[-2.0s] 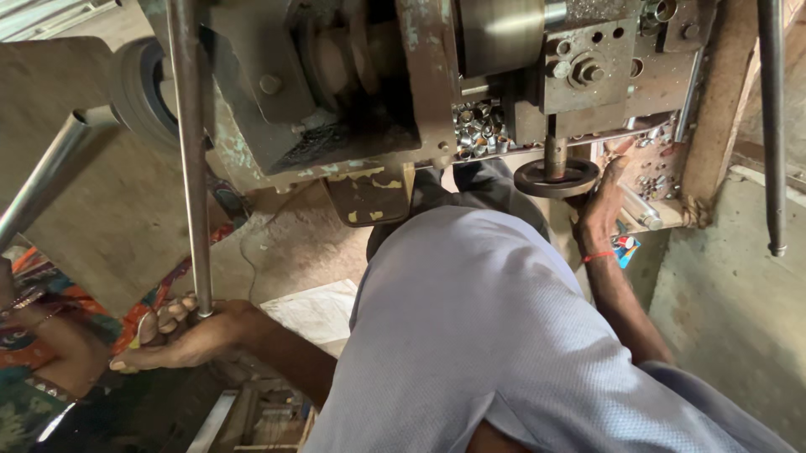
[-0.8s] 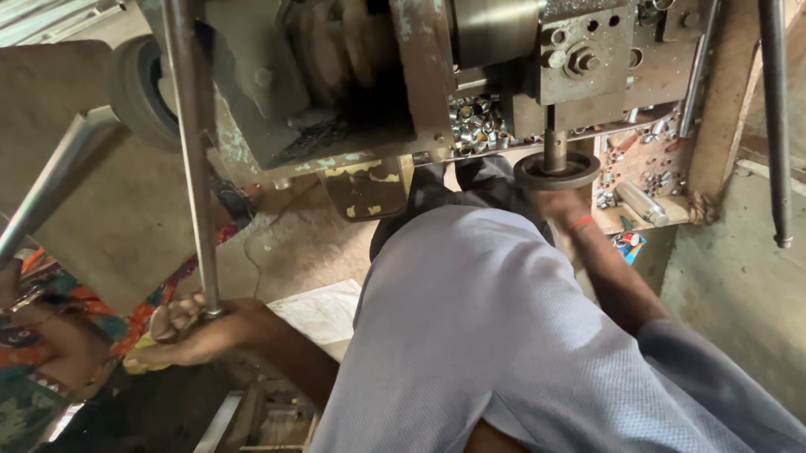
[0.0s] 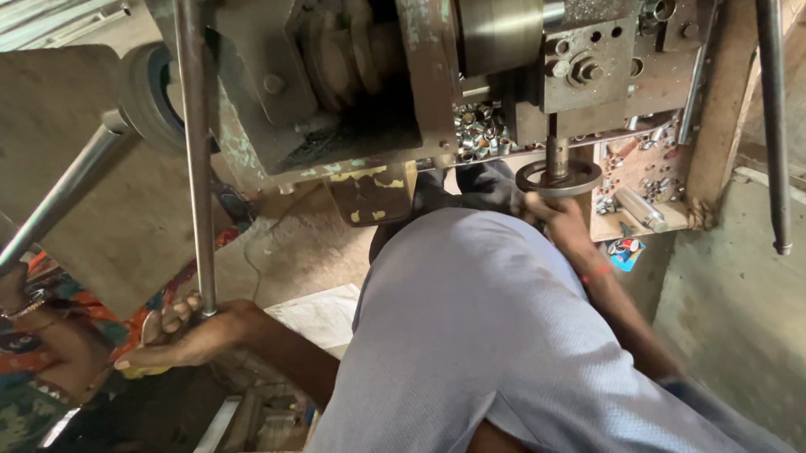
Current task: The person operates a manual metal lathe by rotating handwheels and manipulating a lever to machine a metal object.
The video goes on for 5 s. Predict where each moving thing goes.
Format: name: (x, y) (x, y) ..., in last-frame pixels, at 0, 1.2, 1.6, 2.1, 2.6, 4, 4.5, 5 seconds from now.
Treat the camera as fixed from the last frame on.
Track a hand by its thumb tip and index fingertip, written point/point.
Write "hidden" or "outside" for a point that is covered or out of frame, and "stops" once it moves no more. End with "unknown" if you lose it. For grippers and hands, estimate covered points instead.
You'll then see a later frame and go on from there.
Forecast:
left hand: (117, 361)/(161, 323) (117, 366)/(164, 321) (134, 365)/(173, 326) (118, 364)/(161, 325) (119, 360)/(161, 322) (130, 364)/(172, 319) (119, 361)/(158, 322) (127, 362)/(157, 319)
right hand: (529, 182)/(524, 195) (534, 168)/(537, 172) (530, 194)/(517, 185) (558, 183)/(548, 185) (619, 161)/(575, 166) (527, 204)/(512, 203) (547, 188)/(534, 193) (606, 163)/(566, 164)

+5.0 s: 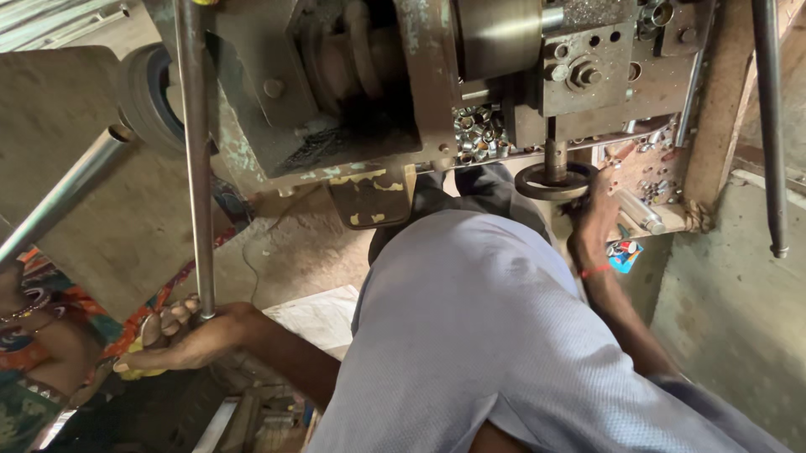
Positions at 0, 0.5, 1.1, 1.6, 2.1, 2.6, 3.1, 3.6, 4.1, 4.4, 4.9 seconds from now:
left hand: (125, 364)/(155, 321) (117, 365)/(158, 322) (118, 363)/(160, 322) (136, 371)/(178, 332) (113, 366)/(155, 320) (119, 366)/(158, 322) (120, 366)/(161, 323) (116, 363)/(160, 320) (119, 365)/(159, 322) (117, 363)/(153, 321) (118, 365)/(159, 318)
right hand: (604, 166)/(565, 167) (638, 147)/(585, 183) (560, 167)/(555, 176) (530, 178)/(513, 166) (535, 182)/(532, 180) (629, 151)/(573, 162) (574, 171)/(554, 177) (546, 210)/(528, 203) (516, 190)/(517, 183) (542, 181)/(538, 176) (640, 148)/(592, 179)

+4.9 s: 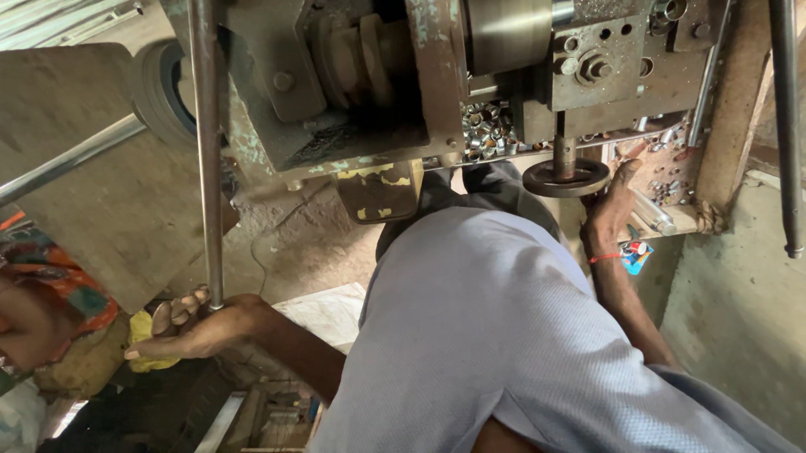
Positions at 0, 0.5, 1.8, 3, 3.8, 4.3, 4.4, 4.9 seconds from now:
left hand: (129, 355)/(169, 310) (130, 354)/(166, 310) (128, 354)/(170, 312) (131, 353)/(167, 308) (149, 360)/(188, 321) (127, 355)/(165, 309) stops
right hand: (652, 146)/(602, 178) (641, 157)/(594, 197) (564, 179)/(556, 176) (597, 162)/(574, 194) (541, 174)/(527, 169) (563, 176)/(558, 168) (542, 187)/(540, 177) (646, 147)/(588, 169)

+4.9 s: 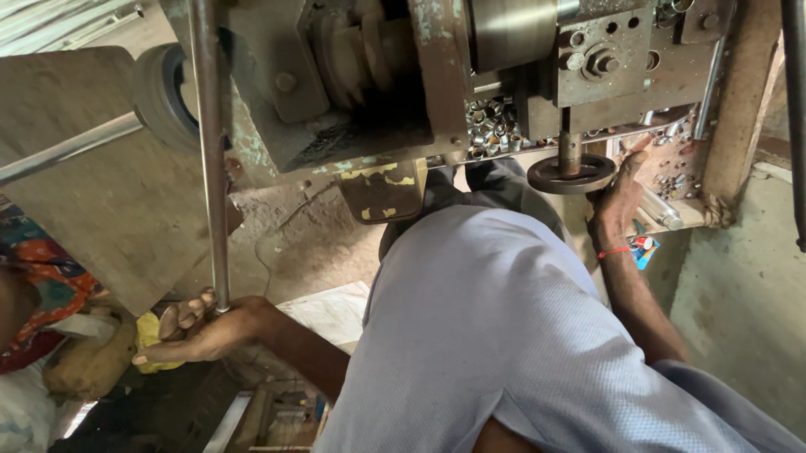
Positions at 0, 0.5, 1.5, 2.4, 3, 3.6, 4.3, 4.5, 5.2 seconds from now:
long steel lever: (213, 156) (212, 155) (214, 158) (214, 159) (219, 159) (227, 171) (211, 158) stops
left hand: (135, 363)/(173, 313) (140, 362)/(170, 313) (139, 358)/(177, 313) (137, 359)/(173, 312) (140, 357)/(177, 314) (161, 358)/(194, 317) (138, 356)/(176, 312) (136, 356)/(174, 313) (131, 359)/(172, 311)
right hand: (652, 141)/(592, 165) (600, 158)/(567, 172) (536, 186)/(534, 189) (651, 142)/(590, 163) (558, 169)/(558, 167) (542, 177)/(540, 170) (553, 173)/(551, 171) (594, 158)/(567, 196) (651, 136)/(594, 164)

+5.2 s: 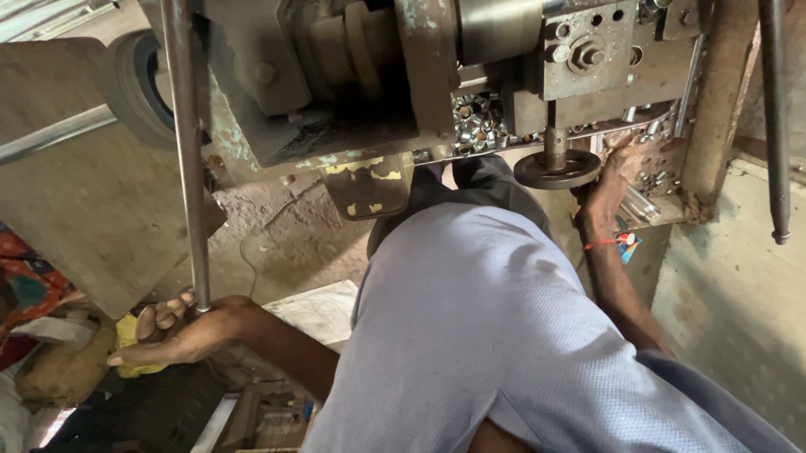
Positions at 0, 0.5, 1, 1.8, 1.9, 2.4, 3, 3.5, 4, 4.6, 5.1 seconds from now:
left hand: (107, 363)/(152, 313) (119, 358)/(153, 315) (145, 364)/(176, 319) (113, 361)/(155, 315) (106, 361)/(155, 314) (109, 362)/(153, 313) (116, 359)/(155, 315) (139, 366)/(165, 326) (109, 364)/(152, 314) (110, 364)/(152, 314) (116, 360)/(158, 314)
right hand: (633, 132)/(579, 160) (512, 172)/(524, 168) (523, 172)/(521, 156) (549, 165)/(543, 173) (603, 155)/(565, 155) (633, 137)/(574, 153) (544, 158)/(542, 161) (527, 165)/(514, 155) (547, 172)/(545, 166) (628, 136)/(585, 151) (574, 156)/(550, 178)

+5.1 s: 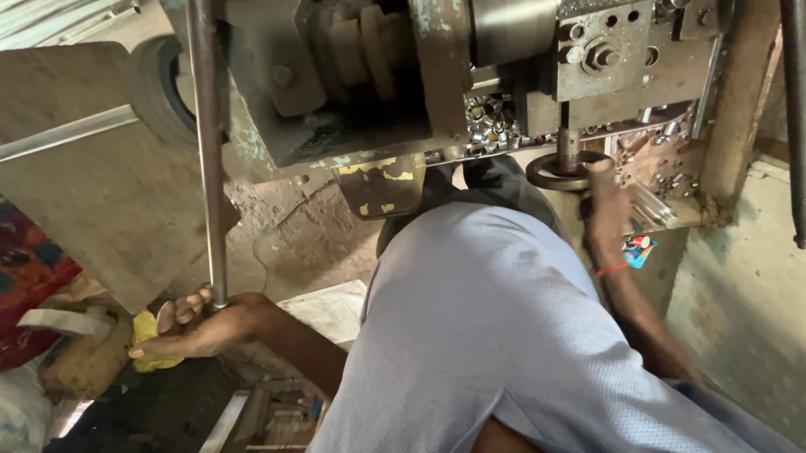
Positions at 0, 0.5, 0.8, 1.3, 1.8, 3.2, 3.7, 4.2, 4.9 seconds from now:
long steel lever: (210, 155) (206, 152) (218, 158) (208, 151) (206, 146) (226, 149) (205, 142) (203, 146) (197, 145)
left hand: (135, 353)/(175, 309) (132, 351)/(174, 314) (149, 358)/(189, 322) (132, 352)/(168, 309) (132, 354)/(167, 309) (168, 351)/(205, 313) (127, 350)/(166, 309) stops
right hand: (587, 158)/(563, 179) (551, 221)/(524, 210) (543, 169)/(529, 162) (548, 179)/(550, 170) (648, 133)/(599, 175) (543, 170)/(540, 149) (556, 178)/(554, 157) (645, 137)/(592, 162) (521, 188)/(530, 192)

